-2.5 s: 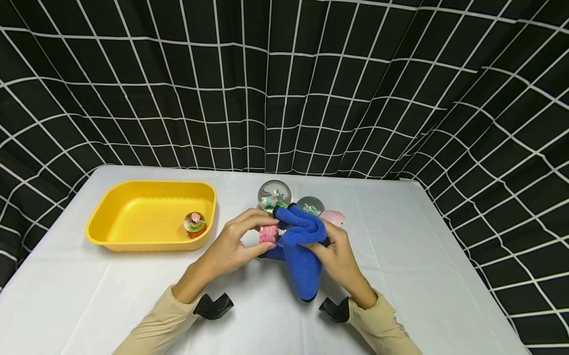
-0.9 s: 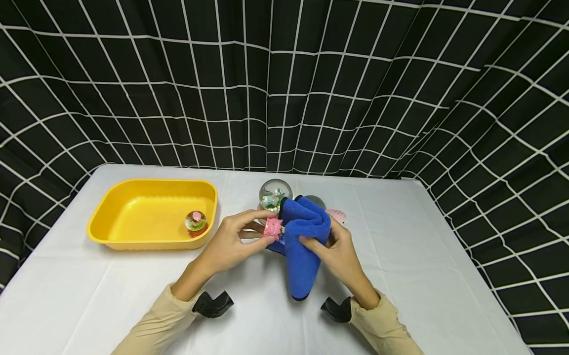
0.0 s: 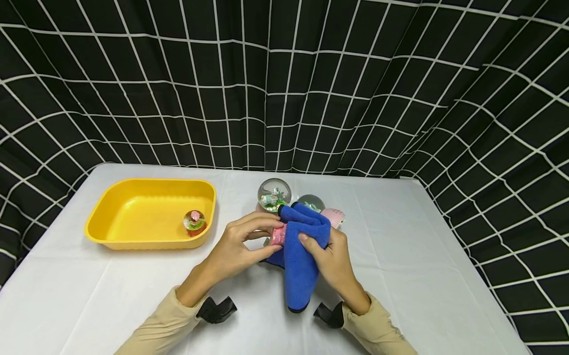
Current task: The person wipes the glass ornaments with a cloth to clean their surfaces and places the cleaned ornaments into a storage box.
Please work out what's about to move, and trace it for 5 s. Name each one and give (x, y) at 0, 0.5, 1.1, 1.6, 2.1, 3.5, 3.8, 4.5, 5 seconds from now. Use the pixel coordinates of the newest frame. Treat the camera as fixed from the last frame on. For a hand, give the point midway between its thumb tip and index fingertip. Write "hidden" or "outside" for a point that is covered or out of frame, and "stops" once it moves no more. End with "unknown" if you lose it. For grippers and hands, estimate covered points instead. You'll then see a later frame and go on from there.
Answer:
left hand: (286, 238) (288, 242) (287, 245) (284, 243) (282, 244) (278, 239) (277, 239) (276, 228) (276, 242)
right hand: (305, 229) (301, 230) (308, 227) (298, 239) (298, 236) (310, 232) (311, 227) (307, 227) (296, 230)

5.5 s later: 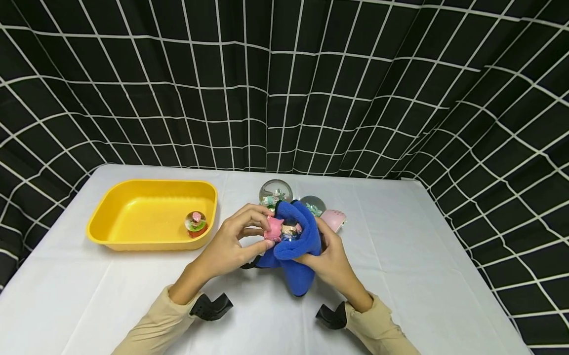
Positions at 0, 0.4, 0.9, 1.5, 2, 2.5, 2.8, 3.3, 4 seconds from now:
small snow globe with pink base: (284, 231) (283, 232) (276, 232) (272, 239) (267, 234) (272, 233) (273, 231) (276, 231) (269, 224)
blue cleaning cloth: (295, 249) (300, 247) (303, 247) (302, 253) (297, 251) (295, 254) (299, 248) (303, 246) (301, 239)
left hand: (276, 238) (276, 236) (275, 237) (283, 234) (275, 227) (276, 235) (281, 233) (283, 235) (267, 219)

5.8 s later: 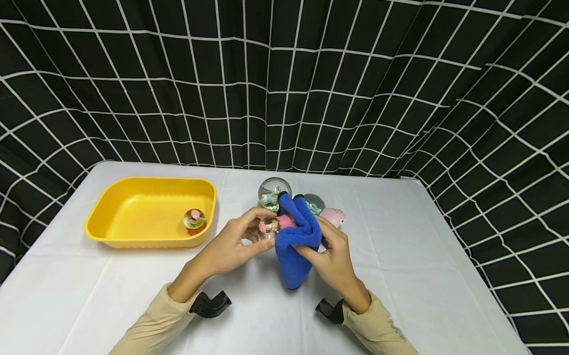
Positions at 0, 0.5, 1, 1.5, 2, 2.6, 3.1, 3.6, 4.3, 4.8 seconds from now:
small snow globe with pink base: (276, 227) (280, 230) (278, 237) (278, 232) (277, 234) (280, 245) (280, 237) (277, 230) (248, 204) (208, 191)
blue cleaning cloth: (297, 241) (298, 245) (301, 246) (302, 239) (302, 242) (306, 251) (306, 254) (300, 258) (307, 242) (317, 233)
left hand: (281, 229) (280, 233) (286, 241) (284, 234) (284, 234) (287, 246) (281, 235) (274, 234) (247, 206) (212, 191)
right hand: (301, 230) (299, 225) (304, 224) (307, 226) (307, 226) (311, 226) (304, 236) (302, 240) (312, 227) (325, 221)

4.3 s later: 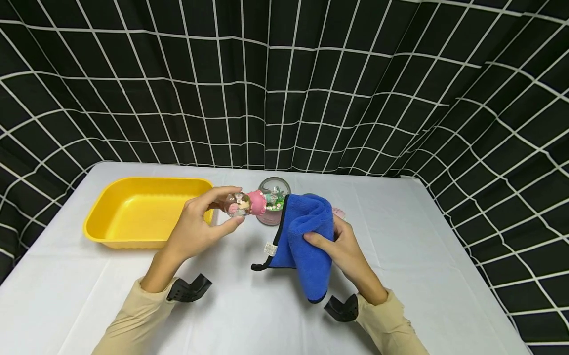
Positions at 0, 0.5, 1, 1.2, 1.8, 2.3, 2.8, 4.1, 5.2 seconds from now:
small snow globe with pink base: (246, 204) (207, 191) (187, 195) (186, 196) (188, 203) stops
blue cleaning cloth: (306, 242) (316, 232) (320, 230) (319, 231) (319, 230) (324, 228) (327, 231) (338, 226) (330, 229)
large snow globe with smooth pale pink base: (274, 201) (274, 201) (274, 201) (274, 201) (274, 201) (274, 201) (274, 201) (274, 199) (268, 227)
left hand: (246, 206) (210, 191) (192, 193) (189, 194) (194, 198) (196, 190) (231, 195) (279, 199) (272, 231)
right hand: (312, 227) (324, 220) (328, 217) (326, 219) (327, 218) (330, 216) (332, 213) (341, 206) (332, 210)

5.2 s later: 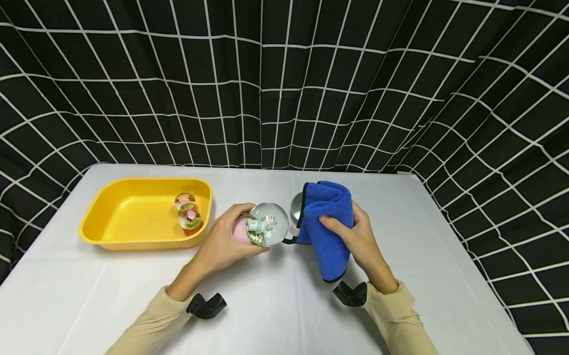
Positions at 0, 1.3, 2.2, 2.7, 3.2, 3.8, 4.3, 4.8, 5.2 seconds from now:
blue cleaning cloth: (326, 227) (305, 248) (312, 240) (310, 232) (301, 228) (309, 234) (299, 233) (310, 239) (308, 246)
large snow globe with smooth pale pink base: (262, 226) (274, 237) (266, 230) (266, 228) (263, 221) (264, 227) (263, 225) (269, 235) (272, 244)
left hand: (269, 229) (280, 240) (266, 230) (266, 228) (262, 223) (263, 226) (265, 226) (270, 236) (274, 243)
right hand: (328, 207) (293, 230) (309, 213) (302, 224) (298, 229) (315, 220) (299, 220) (312, 219) (309, 225)

